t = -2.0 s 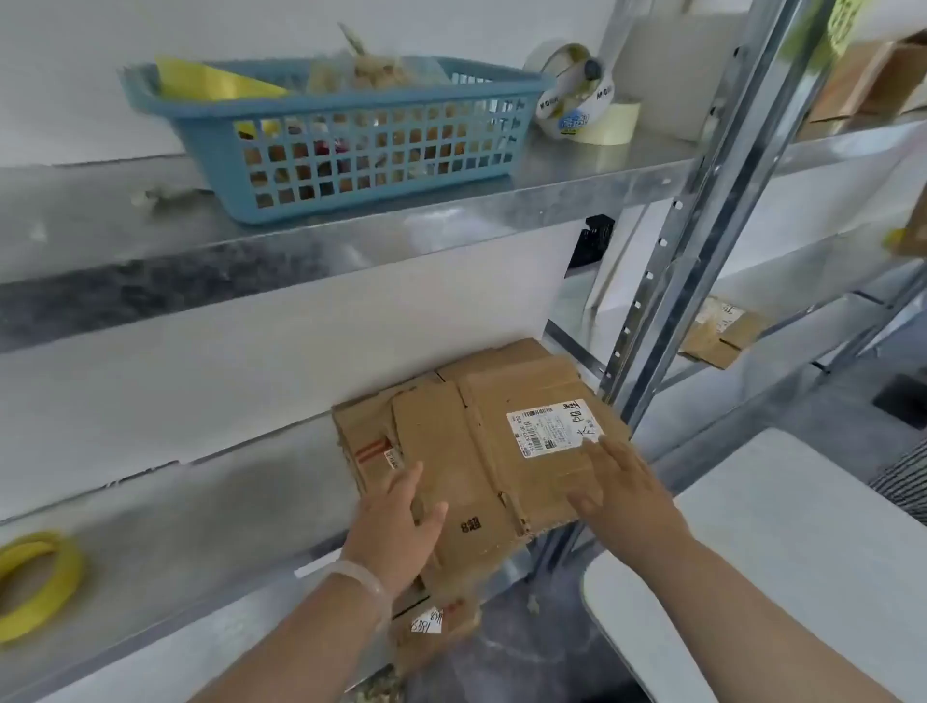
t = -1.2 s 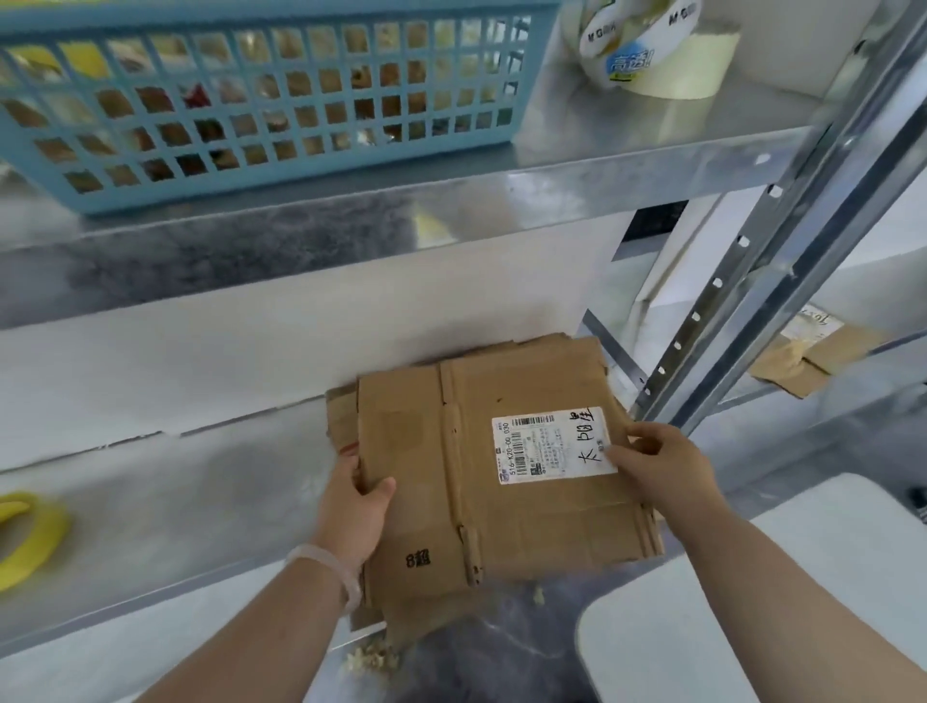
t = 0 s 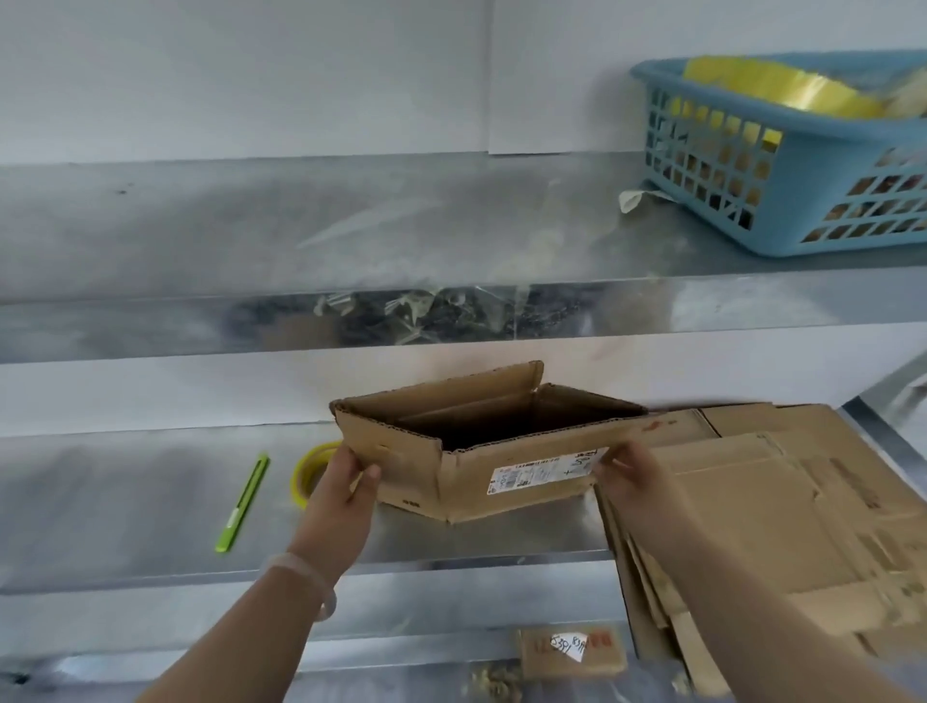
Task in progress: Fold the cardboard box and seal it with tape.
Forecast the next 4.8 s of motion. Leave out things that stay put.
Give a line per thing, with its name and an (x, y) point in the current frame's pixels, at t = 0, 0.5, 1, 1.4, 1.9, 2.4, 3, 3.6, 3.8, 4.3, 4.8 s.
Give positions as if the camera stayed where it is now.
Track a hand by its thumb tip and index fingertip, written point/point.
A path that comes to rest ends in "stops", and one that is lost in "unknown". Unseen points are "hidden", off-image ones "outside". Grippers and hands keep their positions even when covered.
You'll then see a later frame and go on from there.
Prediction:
brown cardboard box with white shipping label: (485, 446) (517, 453) (512, 460) (509, 458) (511, 453) (504, 432) (485, 447) (488, 475) (487, 483) (482, 466) (481, 457)
left hand: (376, 467)/(379, 469) (397, 427)/(409, 394) (427, 461)/(435, 437) (447, 451)/(382, 353) (426, 440)/(433, 406) (431, 411)/(429, 382) (410, 453)/(405, 416) (420, 475)/(415, 435) (421, 466)/(420, 429) (422, 449)/(425, 418) (433, 445)/(441, 422)
right hand: (592, 468)/(593, 460) (584, 461)/(589, 393) (577, 445)/(566, 421) (563, 441)/(594, 336) (568, 447)/(557, 399) (551, 434)/(550, 380) (529, 462)/(530, 405) (542, 483)/(540, 440) (543, 458)/(532, 422) (539, 440)/(525, 408) (536, 440)/(513, 415)

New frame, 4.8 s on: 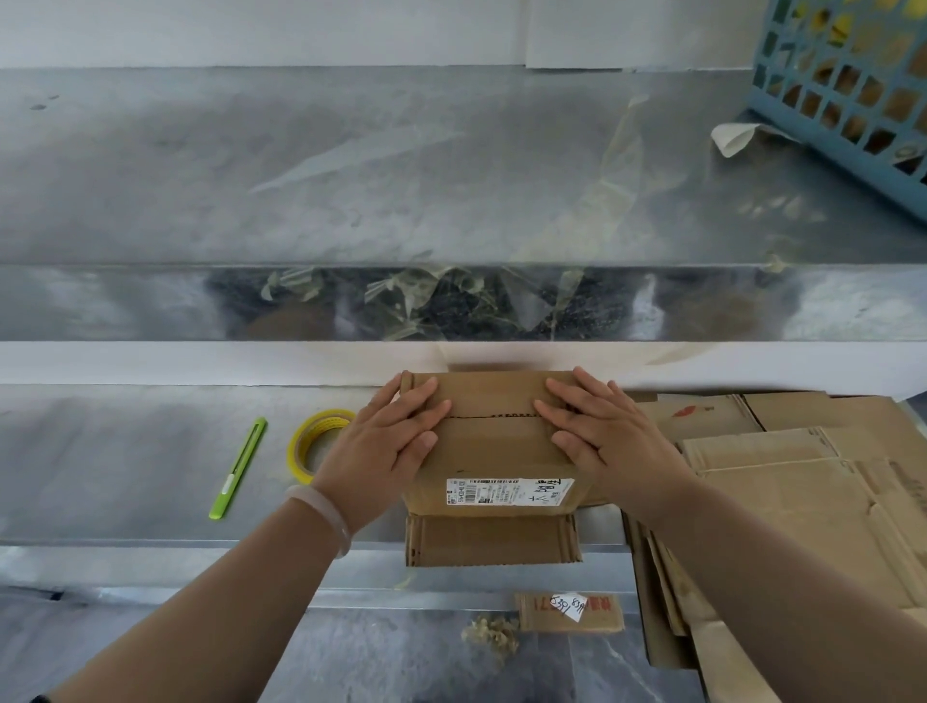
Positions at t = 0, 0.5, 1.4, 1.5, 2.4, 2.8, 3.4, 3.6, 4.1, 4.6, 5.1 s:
brown cardboard box with white shipping label: (492, 464) (492, 466) (469, 471) (464, 472) (495, 522) stops
yellow roll of clear tape: (320, 445) (320, 445) (320, 445) (318, 454) (234, 596) (318, 585) (347, 594) (349, 599) (405, 592) (375, 591) (321, 687)
left hand: (439, 431)/(449, 401) (432, 434)/(440, 398) (332, 479)/(331, 442) (330, 511)/(333, 467) (265, 497)/(304, 458) (332, 564)/(341, 427) (398, 496)/(384, 427) (411, 498)/(392, 418) (423, 561)/(406, 443) (374, 518)/(364, 553) (370, 526)/(343, 547)
right hand: (557, 432)/(531, 397) (567, 430)/(542, 385) (521, 435)/(521, 384) (515, 435)/(516, 384) (363, 481)/(344, 426) (416, 437)/(406, 442) (407, 490)/(399, 468) (414, 471)/(415, 479) (457, 418)/(462, 420) (475, 420)/(468, 432) (523, 392)/(520, 410)

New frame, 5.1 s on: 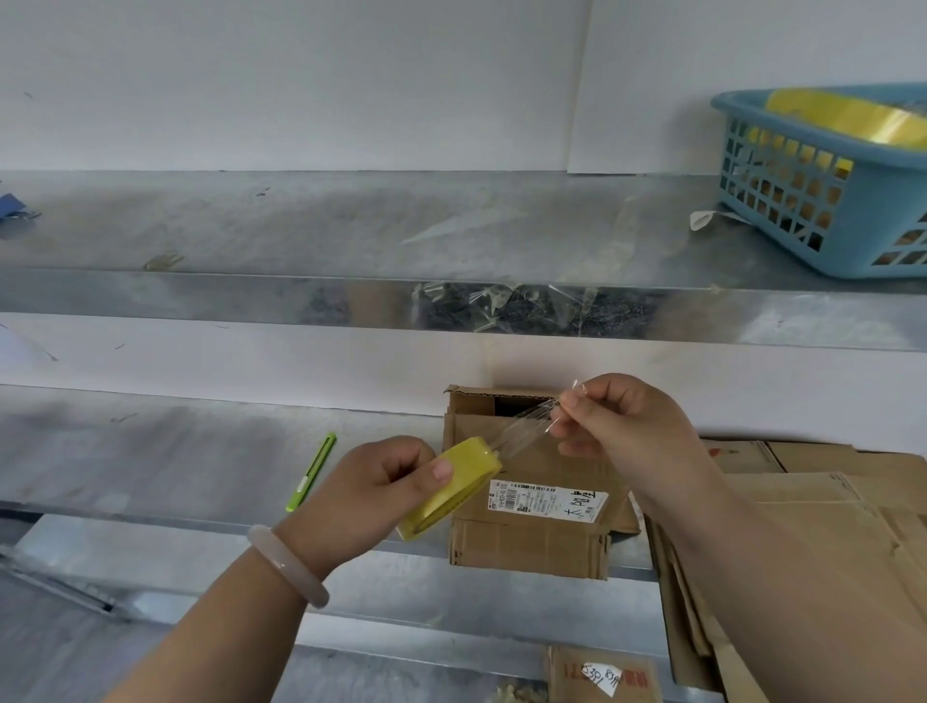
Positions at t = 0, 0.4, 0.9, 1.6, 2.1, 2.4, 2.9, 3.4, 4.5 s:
yellow roll of clear tape: (448, 487) (430, 471) (399, 436) (376, 404) (368, 404) (364, 423) (365, 435) (383, 433) (384, 445)
left hand: (450, 465)/(422, 493) (437, 455)/(419, 467) (423, 412)/(434, 398) (395, 390)/(404, 392) (382, 389)/(391, 390) (379, 408)/(384, 407) (383, 418)/(385, 415) (409, 408)/(420, 404) (411, 398)/(421, 419)
right hand: (560, 394)/(557, 407) (611, 392)/(604, 406) (676, 376)/(669, 386) (631, 386)/(637, 404) (641, 397)/(641, 409) (622, 434)/(618, 437) (607, 428)/(609, 441) (621, 413)/(614, 422) (649, 418)/(636, 419)

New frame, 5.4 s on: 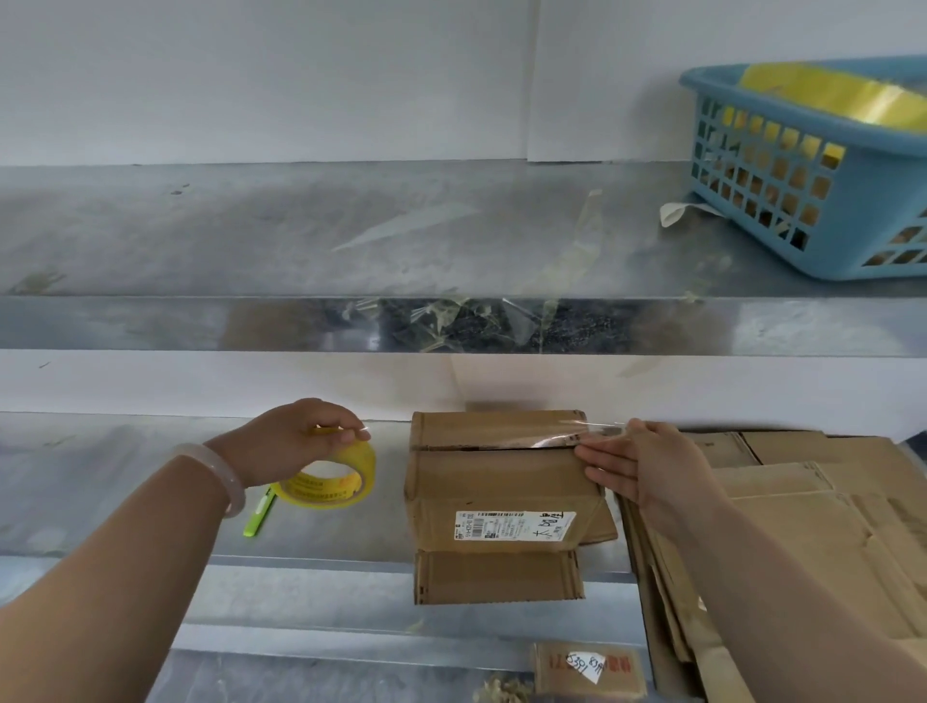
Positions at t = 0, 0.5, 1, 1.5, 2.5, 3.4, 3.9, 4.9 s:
brown cardboard box with white shipping label: (503, 503) (505, 502) (506, 501) (498, 510) (498, 510) (505, 524) (493, 519) (493, 519)
yellow roll of clear tape: (324, 470) (342, 468) (348, 465) (329, 446) (280, 483) (293, 502) (316, 473) (318, 556)
left hand: (349, 440)/(371, 449) (388, 438)/(393, 445) (397, 436)/(395, 441) (357, 417)/(377, 411) (310, 438)/(326, 442) (331, 457)/(341, 468) (349, 430)/(360, 439) (361, 509)/(364, 509)
right hand: (624, 419)/(610, 419) (635, 430)/(607, 440) (635, 423)/(600, 430) (639, 402)/(623, 412) (618, 456)/(610, 468) (614, 421)/(603, 439) (638, 394)/(630, 408) (622, 452)/(601, 462)

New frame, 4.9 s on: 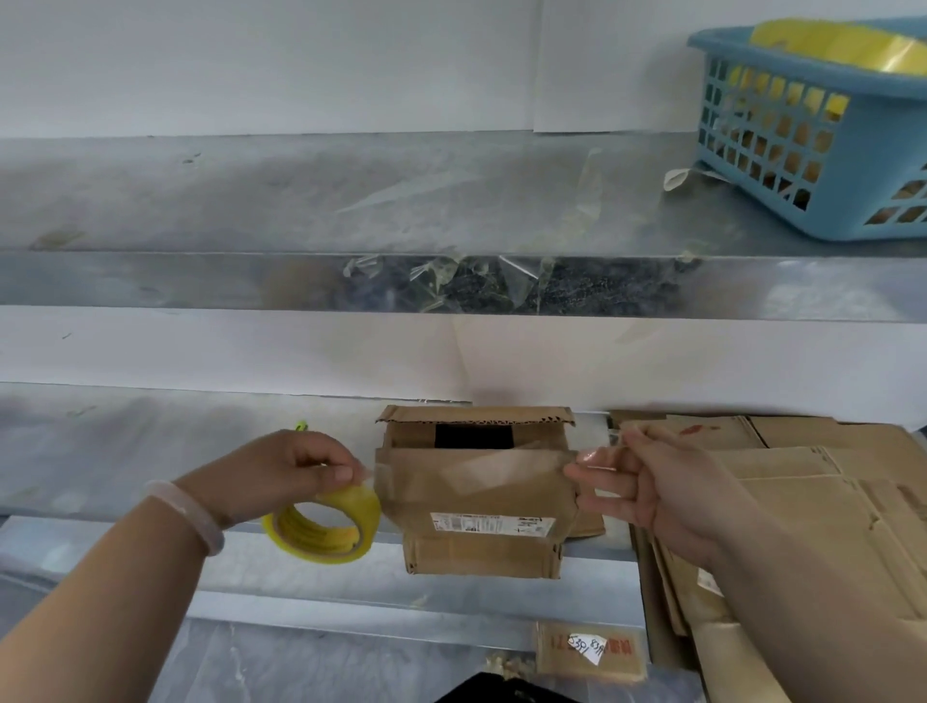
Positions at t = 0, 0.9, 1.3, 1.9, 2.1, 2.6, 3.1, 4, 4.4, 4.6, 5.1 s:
brown cardboard box with white shipping label: (478, 490) (478, 490) (492, 481) (501, 481) (502, 481) (497, 481) (493, 485) stops
yellow roll of clear tape: (322, 516) (350, 501) (344, 501) (302, 480) (305, 479) (308, 448) (323, 449) (336, 454) (344, 462) stops
left hand: (364, 473)/(367, 474) (379, 459)/(380, 473) (358, 463)/(367, 470) (318, 440)/(338, 428) (329, 431)/(343, 425) (344, 405)/(349, 411) (367, 415)/(367, 421) (383, 426)/(379, 430) (402, 424)/(378, 439) (410, 426)/(377, 444) (406, 422)/(372, 437)
right hand: (623, 426)/(602, 436) (619, 394)/(627, 396) (597, 403)/(607, 406) (595, 401)/(600, 404) (591, 407)/(598, 412) (608, 406)/(600, 415) (615, 417)/(607, 418) (620, 424)/(625, 415) (620, 426)/(629, 415) (616, 428)/(620, 417) (617, 433)/(607, 437)

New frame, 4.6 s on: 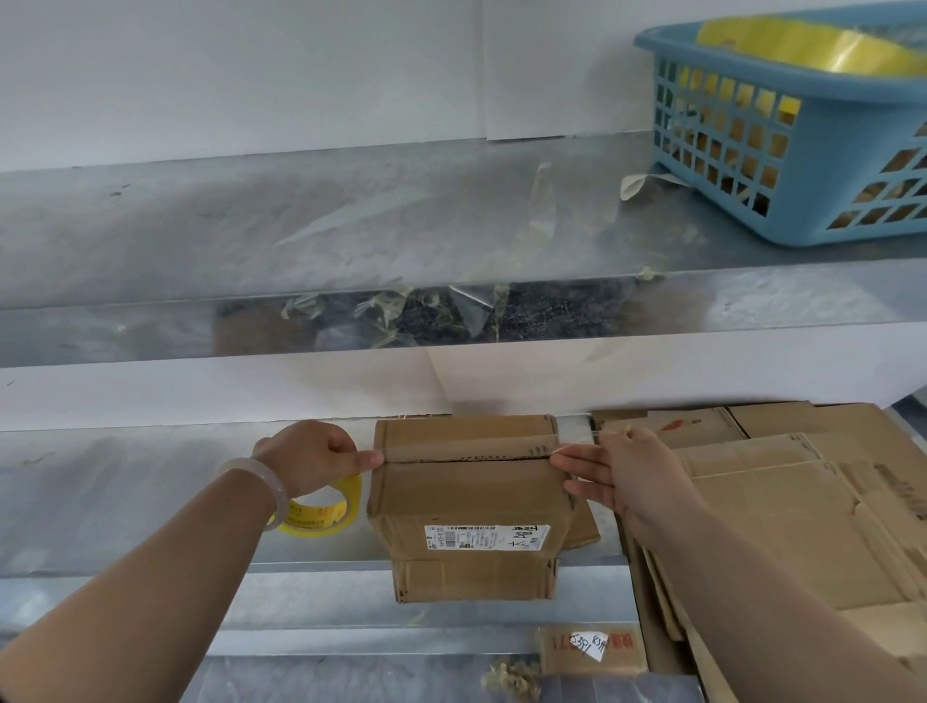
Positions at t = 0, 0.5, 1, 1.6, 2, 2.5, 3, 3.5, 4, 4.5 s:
brown cardboard box with white shipping label: (471, 506) (468, 506) (469, 506) (468, 506) (464, 503) (459, 504) (458, 503) stops
yellow roll of clear tape: (317, 500) (317, 501) (320, 499) (322, 500) (329, 499) (319, 500) (314, 497) (305, 496) (287, 504) (275, 499)
left hand: (385, 451)/(353, 472) (382, 446)/(348, 464) (381, 444)/(350, 464) (383, 442)/(353, 463) (386, 442)/(357, 464) (361, 476)/(367, 465) (361, 474)/(359, 464) (331, 469)/(349, 455) (336, 478)/(333, 467) (319, 482)/(340, 452)
right hand: (596, 435)/(601, 422) (599, 440)/(589, 444) (577, 464)/(576, 462) (545, 475)/(557, 478) (527, 456)/(524, 412) (497, 486)/(502, 433) (496, 482)/(503, 442) stops

